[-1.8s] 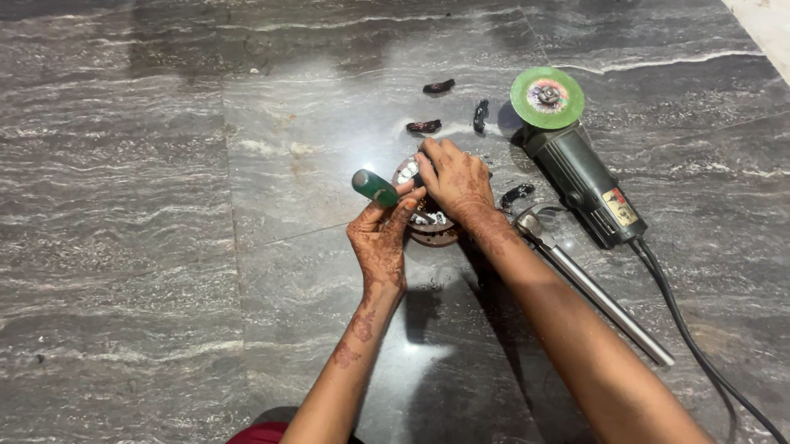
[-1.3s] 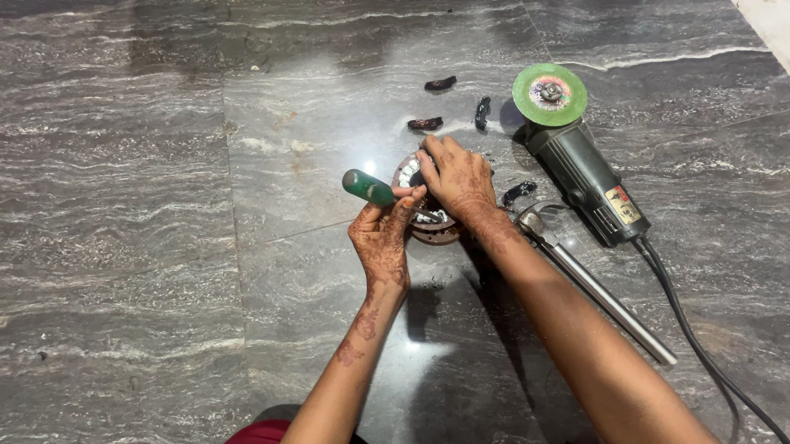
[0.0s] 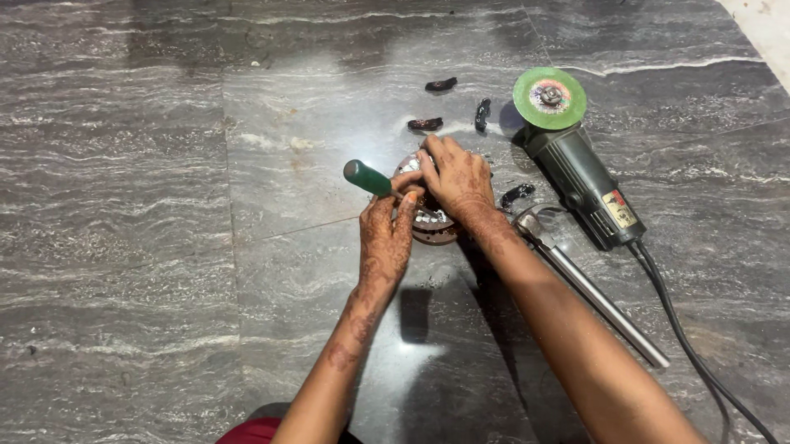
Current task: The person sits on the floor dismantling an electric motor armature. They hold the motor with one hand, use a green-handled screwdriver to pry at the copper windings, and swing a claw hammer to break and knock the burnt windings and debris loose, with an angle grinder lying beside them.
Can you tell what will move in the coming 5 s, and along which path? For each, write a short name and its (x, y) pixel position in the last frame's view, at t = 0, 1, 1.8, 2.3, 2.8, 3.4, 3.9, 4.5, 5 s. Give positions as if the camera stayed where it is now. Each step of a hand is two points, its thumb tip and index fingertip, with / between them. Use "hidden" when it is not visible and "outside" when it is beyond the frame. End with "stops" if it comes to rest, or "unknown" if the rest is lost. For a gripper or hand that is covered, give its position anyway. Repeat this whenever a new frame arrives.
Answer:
green-handled screwdriver: (373, 181) (389, 199) (400, 199) (410, 222) (420, 234) (456, 241) (425, 199) (446, 186) (446, 187)
steel claw hammer: (578, 279) (578, 279) (578, 279) (578, 279) (578, 279) (547, 251) (554, 266) (613, 223) (571, 220)
left hand: (416, 196)/(421, 177) (428, 204)/(434, 195) (431, 208)/(436, 201) (430, 221)/(433, 209) (436, 227)/(443, 217) (445, 232)/(455, 208) (439, 210)/(442, 199) (437, 208)/(446, 179) (436, 204)/(446, 183)
right hand: (422, 156)/(430, 144) (413, 162)/(432, 142) (415, 171)/(432, 140) (458, 194)/(466, 146) (473, 201)/(482, 173) (536, 256)/(557, 251) (533, 249)/(532, 249) (561, 217)/(570, 192) (540, 229)/(551, 187)

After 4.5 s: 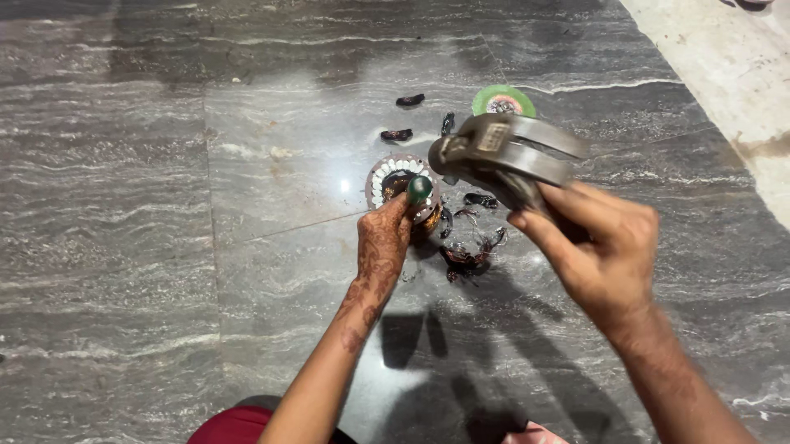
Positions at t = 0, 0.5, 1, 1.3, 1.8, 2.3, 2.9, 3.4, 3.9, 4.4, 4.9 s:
green-handled screwdriver: (417, 191) (417, 192) (425, 197) (424, 197) (425, 207) (424, 203) (424, 198) (412, 188) (425, 190) (429, 185) (415, 200)
steel claw hammer: (537, 191) (509, 194) (509, 197) (505, 184) (511, 206) (495, 236) (498, 197) (487, 170) (508, 174) (536, 157) (543, 201)
left hand: (409, 212)/(416, 184) (409, 208)/(417, 188) (413, 211)/(421, 192) (411, 216)/(419, 197) (414, 218)/(423, 201) (408, 221)/(420, 201) (437, 208)/(429, 173) (409, 196)/(404, 167) (418, 198)/(425, 175) (419, 197)/(428, 173) (404, 214)/(421, 197)
right hand: (513, 207)/(520, 185) (498, 221)/(507, 185) (513, 230)/(515, 194) (484, 208)/(488, 184) (505, 237)/(511, 210) (499, 262)/(490, 229) (504, 235)/(495, 229) (480, 202)/(481, 177) (504, 197)/(502, 182) (542, 197)/(544, 197) (544, 231)/(532, 218)

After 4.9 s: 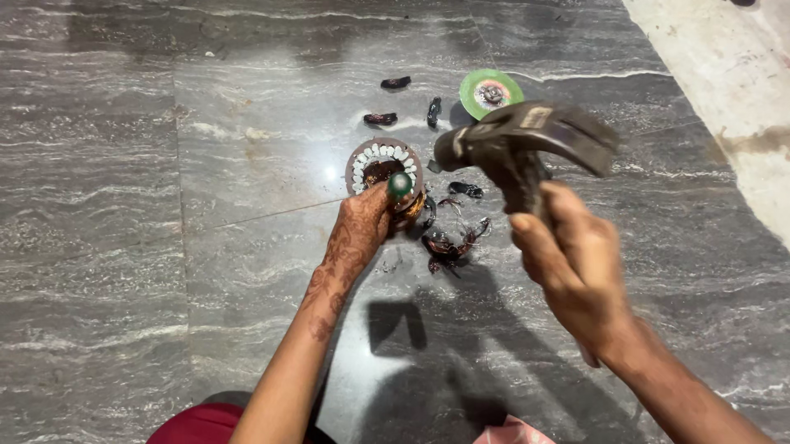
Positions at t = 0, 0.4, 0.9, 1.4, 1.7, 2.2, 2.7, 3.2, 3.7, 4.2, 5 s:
green-handled screwdriver: (399, 187) (411, 198) (410, 178) (406, 190) (331, 128) (342, 140) (342, 146) (347, 174) (347, 186) (342, 199) (354, 178)
steel claw hammer: (528, 191) (537, 163) (610, 183) (557, 193) (520, 232) (518, 222) (506, 215) stops
round motor stator with white slots and copper windings: (384, 173) (384, 173) (384, 173) (384, 173) (384, 173) (386, 167) (388, 174) (394, 197) (396, 198) (400, 209) (407, 204)
left hand: (388, 202)/(405, 185) (407, 206)/(419, 185) (397, 192)/(412, 173) (396, 199)/(411, 181) (333, 155)/(338, 145) (363, 165)/(328, 156) (365, 170)/(329, 166) (371, 192)/(343, 191) (376, 196)/(343, 205) (363, 218)/(349, 221) (375, 195)/(354, 200)
right hand: (529, 223)/(517, 209) (526, 183)/(512, 165) (493, 208)/(498, 210) (532, 212)/(532, 177) (493, 203)/(500, 220) (461, 206)/(485, 187) (391, 184)/(408, 131) (400, 207)/(408, 156) (401, 194)/(397, 166) (402, 181)/(400, 165) (412, 205)/(416, 164)

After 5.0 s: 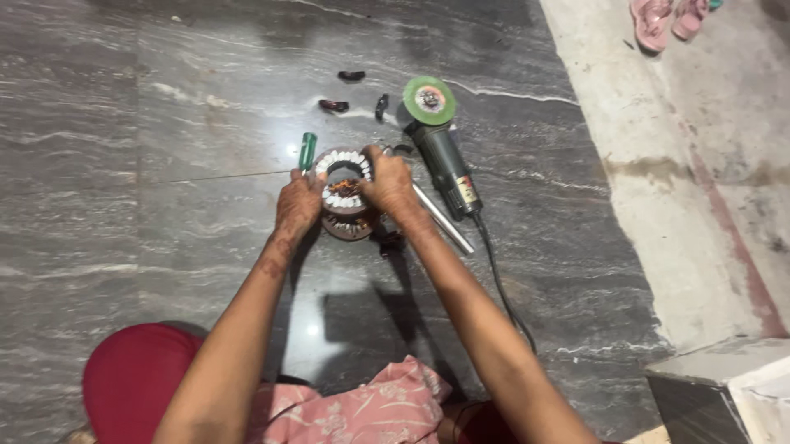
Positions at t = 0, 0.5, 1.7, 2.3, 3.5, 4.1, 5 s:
green-handled screwdriver: (306, 155) (312, 145) (362, 213) (380, 211) (347, 172) (348, 173) (354, 178)
steel claw hammer: (426, 201) (426, 201) (405, 210) (486, 150) (387, 174) (394, 162) (441, 161)
left hand: (324, 172)/(305, 175) (312, 159)/(312, 161) (354, 215)/(361, 203) (363, 207)/(374, 210) (337, 191)/(352, 169) (353, 200)/(350, 180) (345, 185)/(355, 178)
right hand: (355, 185)/(362, 149) (372, 181)/(376, 158) (396, 224)/(402, 223) (451, 183)/(456, 178) (396, 205)/(400, 190) (431, 194)/(430, 204) (441, 201)/(439, 209)

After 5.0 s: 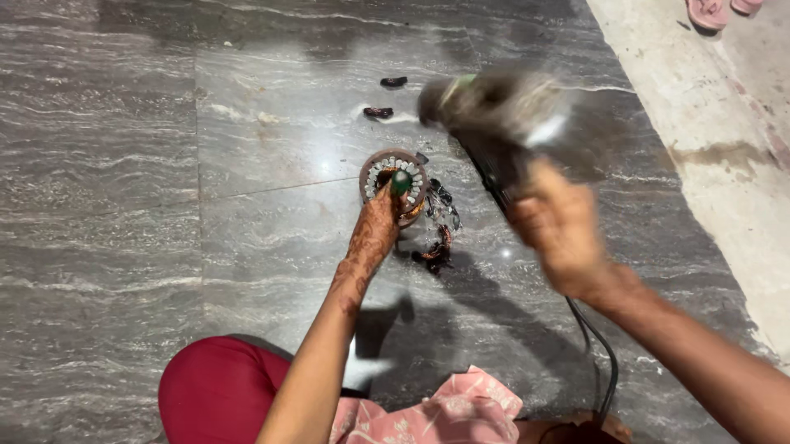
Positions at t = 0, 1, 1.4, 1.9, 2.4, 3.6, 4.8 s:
green-handled screwdriver: (400, 184) (408, 182) (410, 204) (340, 175) (333, 171) (359, 153) (355, 163)
steel claw hammer: (512, 150) (483, 205) (468, 212) (455, 186) stops
left hand: (392, 191)/(401, 184) (406, 206)/(411, 173) (399, 219)/(405, 191) (372, 177)/(384, 176) (364, 179)/(372, 177) (379, 181)/(385, 172) (379, 187)/(385, 180)
right hand: (508, 197)/(501, 207) (489, 212)/(492, 235) (461, 213)/(472, 218) (431, 205)/(444, 167) (408, 175)/(424, 160) (401, 195)/(431, 162) (402, 242)/(386, 162)

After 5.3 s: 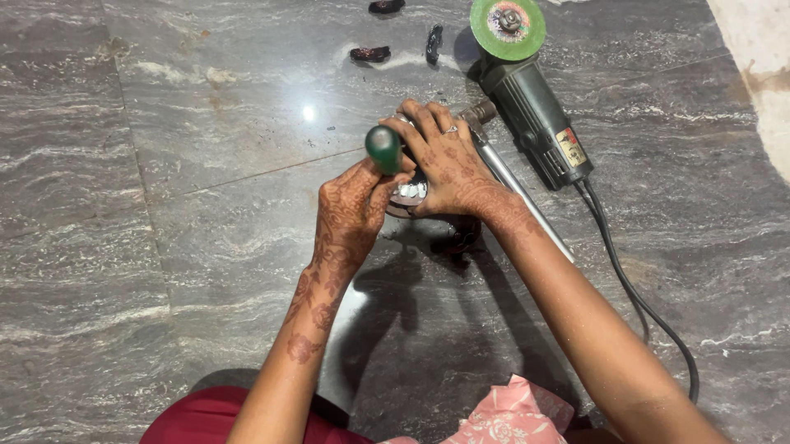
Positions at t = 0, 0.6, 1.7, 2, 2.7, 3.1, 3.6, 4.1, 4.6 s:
green-handled screwdriver: (385, 152) (399, 151) (402, 173) (384, 186) (404, 172) (416, 176) stops
steel claw hammer: (506, 175) (506, 175) (494, 166) (503, 171) (557, 178) (542, 206) (521, 275) (563, 243) (606, 249)
left hand: (403, 179)/(409, 166) (403, 179)/(411, 162) (400, 195)/(411, 180) (395, 199)/(405, 188) (393, 197)/(411, 168) (394, 195)/(416, 165) (414, 205)/(425, 189) (403, 193)/(418, 172) (401, 191)/(422, 169)
right hand: (412, 217)/(387, 122) (412, 217)/(387, 123) (474, 179)/(496, 135) (477, 160)/(480, 167) (551, 193)/(529, 203) (535, 214)/(524, 176) (496, 245)/(491, 205) (551, 235)/(556, 231) (572, 237)/(558, 216)

